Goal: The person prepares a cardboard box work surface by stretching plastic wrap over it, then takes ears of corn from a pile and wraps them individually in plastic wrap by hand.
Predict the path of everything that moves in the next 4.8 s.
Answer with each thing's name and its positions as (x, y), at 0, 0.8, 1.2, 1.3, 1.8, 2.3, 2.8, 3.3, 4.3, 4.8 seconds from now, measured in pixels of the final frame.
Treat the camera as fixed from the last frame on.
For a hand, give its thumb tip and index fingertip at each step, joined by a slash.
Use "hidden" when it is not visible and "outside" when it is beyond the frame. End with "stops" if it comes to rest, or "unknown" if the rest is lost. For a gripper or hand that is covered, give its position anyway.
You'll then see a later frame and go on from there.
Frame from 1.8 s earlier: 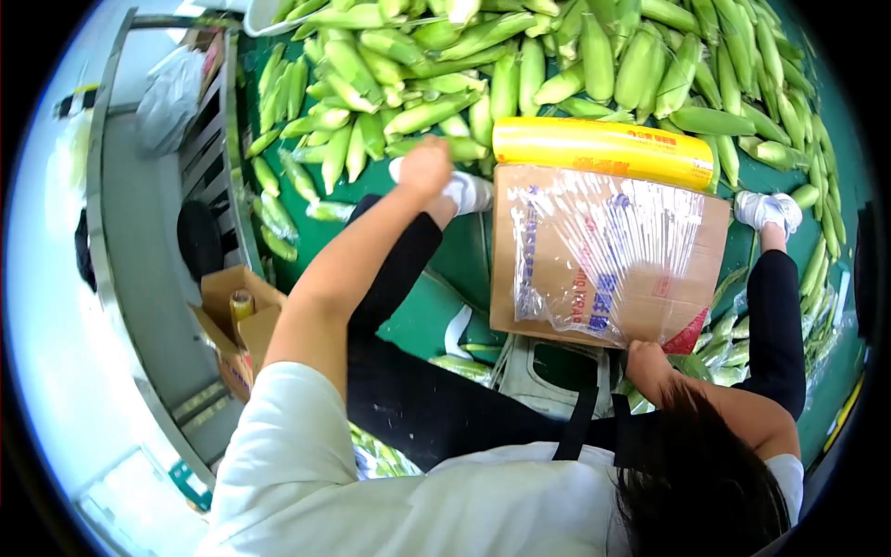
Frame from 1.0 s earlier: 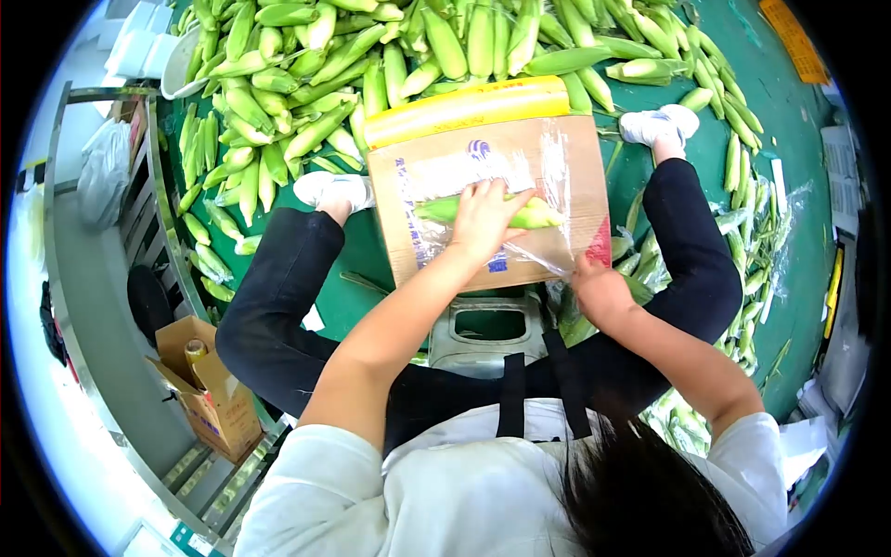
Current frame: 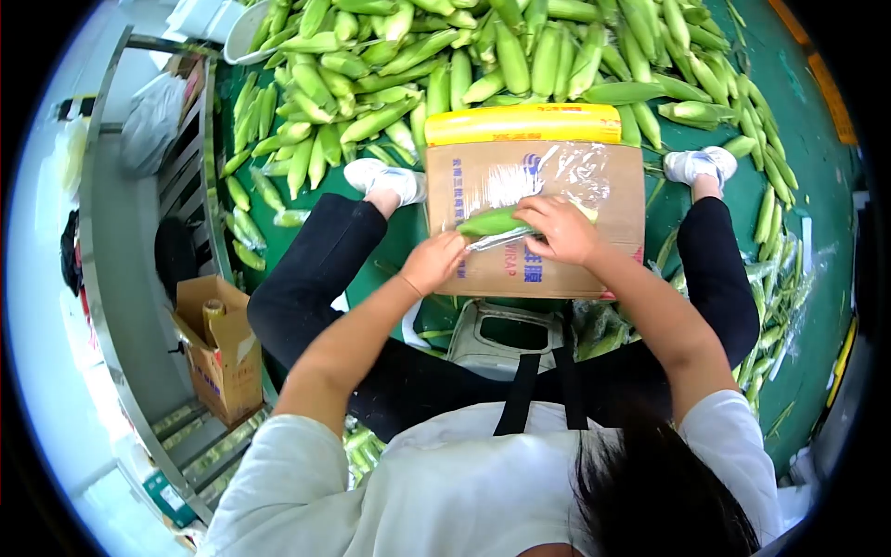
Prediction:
ear of corn in green husk: (521, 219) (523, 171) (532, 184) (527, 218) (545, 381) hidden hidden hidden hidden hidden
ear of corn in green husk: (622, 93) (622, 93) (622, 93) (622, 93) (622, 93) (622, 93) (623, 98) (520, 207) (532, 202) (533, 212)
left hand: (469, 254)/(463, 250) (466, 101)/(457, 106) (538, 125)/(542, 113) (562, 166)/(574, 147) (563, 224)/(585, 207) (556, 333)/(579, 329) (494, 235)/(496, 197) (447, 256)/(450, 247) (502, 192)/(506, 181) (503, 218)/(503, 191)
right hand: (530, 228)/(513, 212) (521, 156)/(523, 131) (514, 207)/(507, 176) (512, 239)/(498, 204) (531, 396)/(507, 364) (722, 364)/(731, 366) (637, 112)/(629, 88) (544, 226)/(529, 183) (516, 196)/(522, 179) (520, 226)/(515, 187)

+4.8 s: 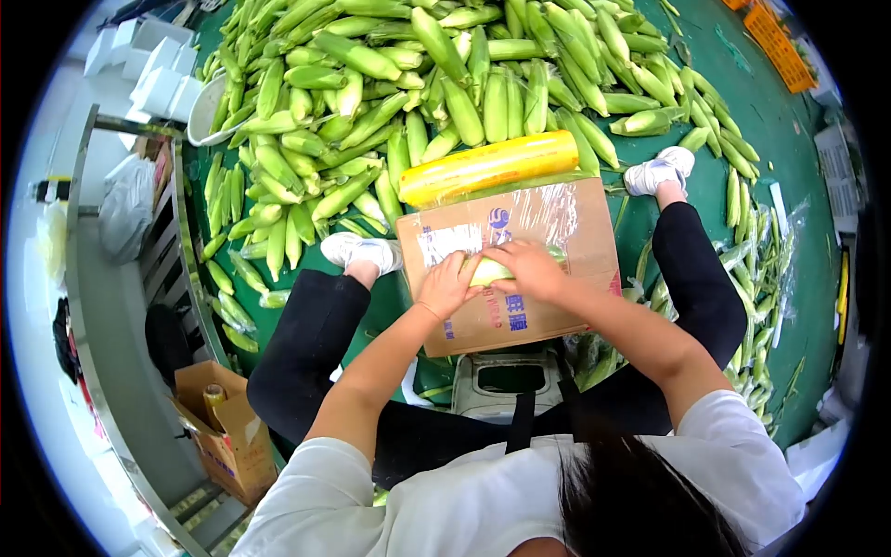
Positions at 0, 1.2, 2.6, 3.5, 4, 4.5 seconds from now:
ear of corn in green husk: (507, 265) (612, 331) hidden hidden hidden hidden
ear of corn in green husk: (596, 139) (596, 139) (608, 145) (493, 235) (476, 239) (508, 295)
left hand: (479, 276)/(475, 251) (563, 317)/(596, 287) (535, 313)/(542, 277) (479, 257)/(491, 219) (437, 275)/(432, 261) (475, 296)/(476, 290)
right hand: (497, 281)/(486, 246) (609, 310)/(585, 333) (620, 160)/(618, 153) (578, 239)/(574, 247) (511, 248)/(488, 222) (534, 304)/(513, 276)

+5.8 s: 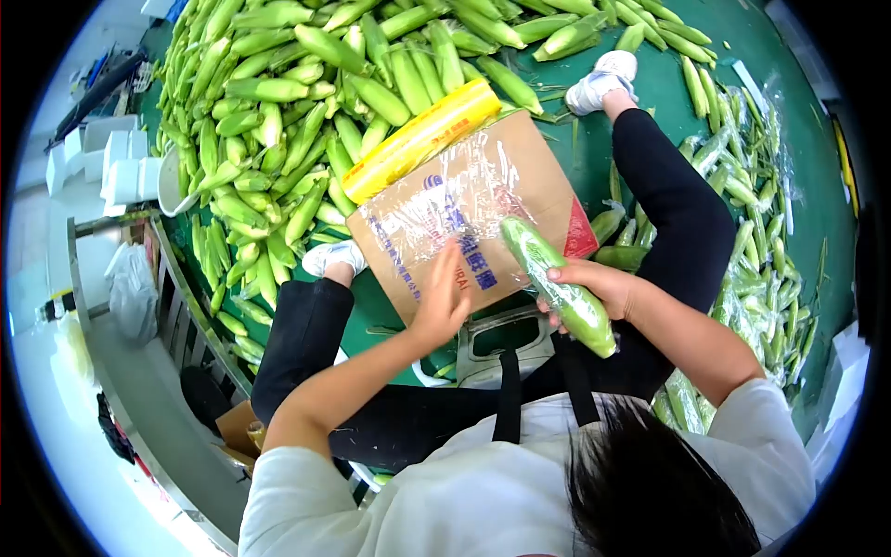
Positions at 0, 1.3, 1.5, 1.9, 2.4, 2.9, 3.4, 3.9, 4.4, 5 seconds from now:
ear of corn in green husk: hidden (500, 112) (550, 72) (445, 216) (442, 223) (426, 220) (437, 233) (456, 228) (528, 315) (630, 146)
left hand: (482, 292)/(478, 250) (477, 255)/(487, 220) (486, 268)/(492, 230) (448, 233)/(438, 202) (438, 237)/(436, 202) (412, 280)/(410, 271) (413, 210)/(412, 184) (450, 186)/(458, 162) (487, 307)/(503, 282) (546, 223)/(548, 188)
right hand: (544, 279)/(526, 293) (541, 109)/(535, 100) (604, 95)/(596, 85) (502, 198)/(506, 174) (498, 194)/(494, 191) (447, 232)/(411, 215) (424, 220)/(416, 195) (446, 253)/(431, 226) (526, 309)/(499, 326) (678, 169)/(672, 131)

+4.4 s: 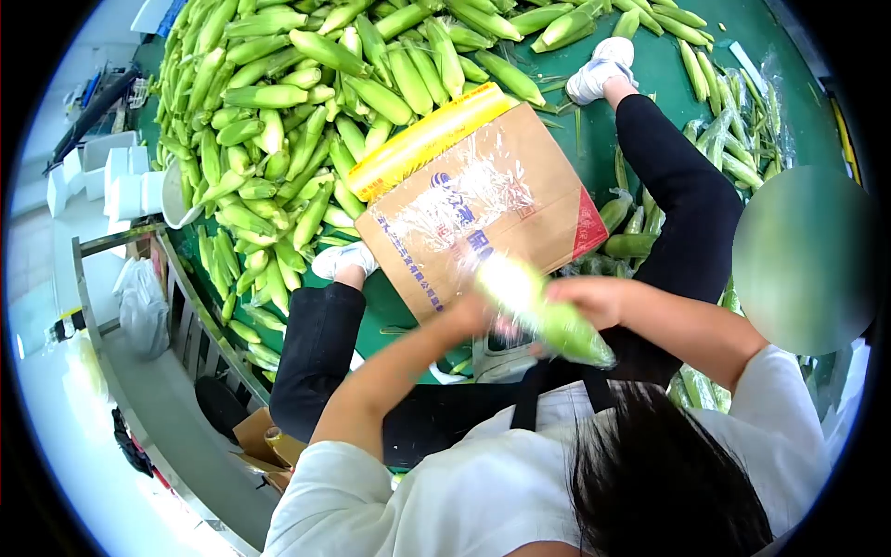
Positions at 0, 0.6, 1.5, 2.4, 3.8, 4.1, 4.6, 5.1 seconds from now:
ear of corn in green husk: (543, 309) (630, 139) hidden hidden hidden hidden hidden hidden
ear of corn in green husk: (510, 77) (510, 77) (546, 59) (429, 208) (453, 223) (528, 347) (561, 296) (645, 132)
left hand: (501, 302)/(515, 276) (557, 216)/(556, 180) (450, 249)/(455, 222) (432, 230)/(430, 205) (462, 176)/(463, 155) (478, 207)/(475, 175) (508, 298)/(522, 250) (543, 197)/(535, 163)
right hand: (541, 303)/(515, 321) (685, 155)/(677, 118) (548, 66)/(566, 59) (445, 211)/(442, 181) (460, 239)/(439, 212) (525, 368)/(510, 353) (550, 310)/(533, 303) (681, 166)/(676, 113)

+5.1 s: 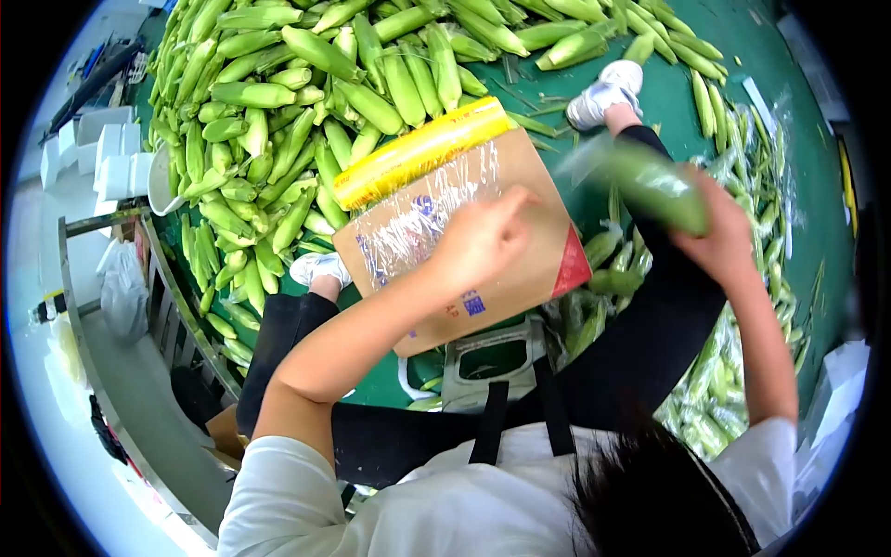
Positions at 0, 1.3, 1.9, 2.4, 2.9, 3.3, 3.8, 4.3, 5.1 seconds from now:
ear of corn in green husk: hidden (564, 136) (543, 190) (369, 175) (432, 232) (422, 227) (402, 239) (436, 279) (451, 274)
left hand: (526, 243)/(523, 205) (504, 218)/(495, 162) (552, 209)/(525, 185) (376, 182)/(373, 166) (453, 243)/(441, 211) (445, 233)/(428, 202) (411, 295)/(401, 278) (414, 266)/(411, 258) (465, 212)/(470, 184)
right hand: (680, 225)/(685, 168) (623, 150)/(593, 131) (573, 166)/(575, 150) (514, 210)/(524, 204) (518, 196)/(515, 198) (515, 226)/(512, 229) (436, 247)/(400, 227) (458, 290)/(432, 273) (463, 298)/(439, 273)

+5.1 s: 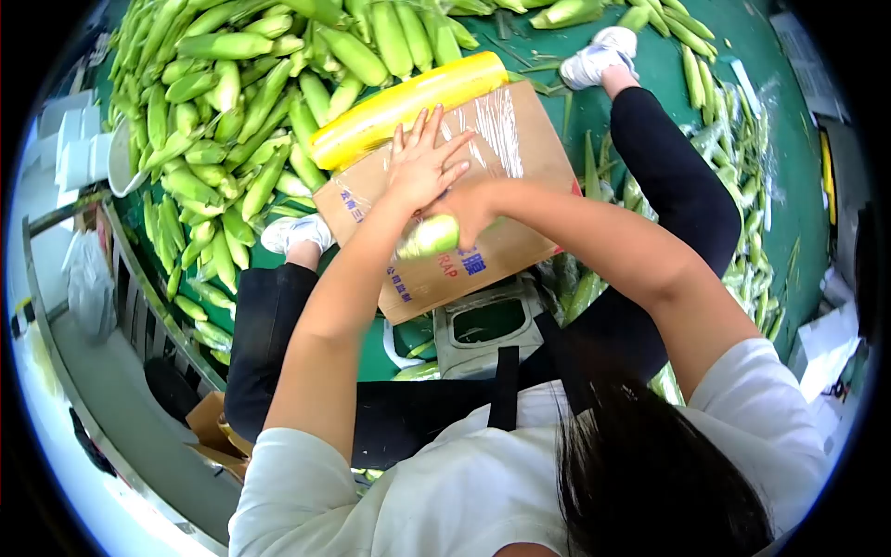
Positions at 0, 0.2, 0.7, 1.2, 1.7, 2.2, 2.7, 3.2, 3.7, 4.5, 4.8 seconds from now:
ear of corn in green husk: (452, 230) (497, 349) (557, 313) (780, 188) hidden hidden hidden hidden hidden hidden hidden
ear of corn in green husk: (441, 39) (441, 39) (441, 39) (441, 39) (441, 39) outside (458, 173) (436, 178) (412, 185) (423, 185) (416, 148)
left hand: (466, 163)/(472, 134) (466, 171)/(471, 137) (487, 330)/(523, 275) (507, 162)/(492, 115) (466, 230)/(473, 192) (470, 265)/(490, 251) (424, 207)/(417, 172) (406, 215)/(400, 175) (406, 251)/(392, 232) (401, 162)/(410, 129) (382, 94)/(385, 75)
right hand: (468, 255)/(437, 229) (506, 370)/(479, 349) (539, 334)/(519, 327) (766, 214)/(780, 211) (499, 41)/(505, 30) (454, 25)/outside (532, 182)/(565, 165) (541, 170)/(539, 174) (458, 192)/(417, 170) (419, 149)/(419, 115) (422, 174)/(401, 139)

